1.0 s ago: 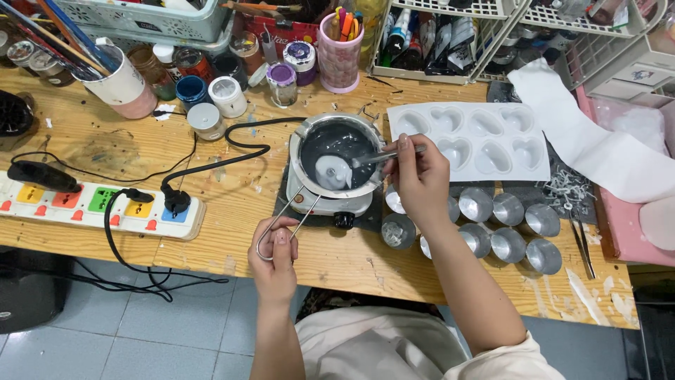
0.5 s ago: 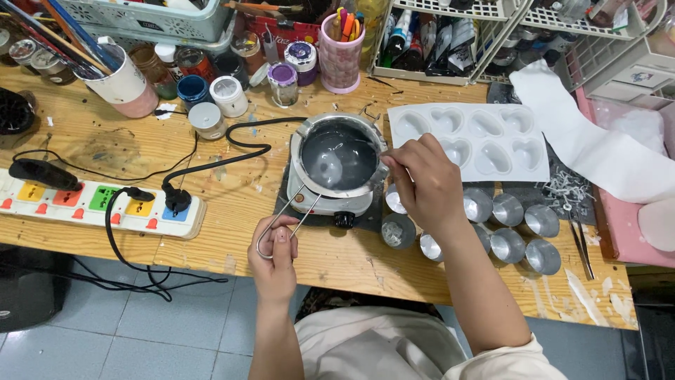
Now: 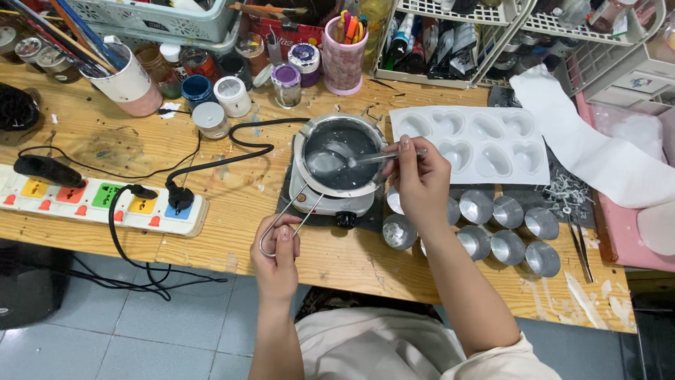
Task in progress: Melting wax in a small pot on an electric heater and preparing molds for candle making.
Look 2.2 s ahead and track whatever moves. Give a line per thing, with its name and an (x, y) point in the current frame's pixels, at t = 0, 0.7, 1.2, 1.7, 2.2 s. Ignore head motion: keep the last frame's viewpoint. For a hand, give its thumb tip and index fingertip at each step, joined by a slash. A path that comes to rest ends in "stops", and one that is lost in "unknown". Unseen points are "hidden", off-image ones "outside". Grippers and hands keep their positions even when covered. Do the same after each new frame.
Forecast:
metal spoon: (374, 157) (380, 152) (393, 143) (384, 163) (387, 145)
right hand: (405, 141)/(388, 153) (396, 143)/(386, 149) (431, 141)/(421, 143) (405, 145)/(393, 158) (419, 142)/(409, 144)

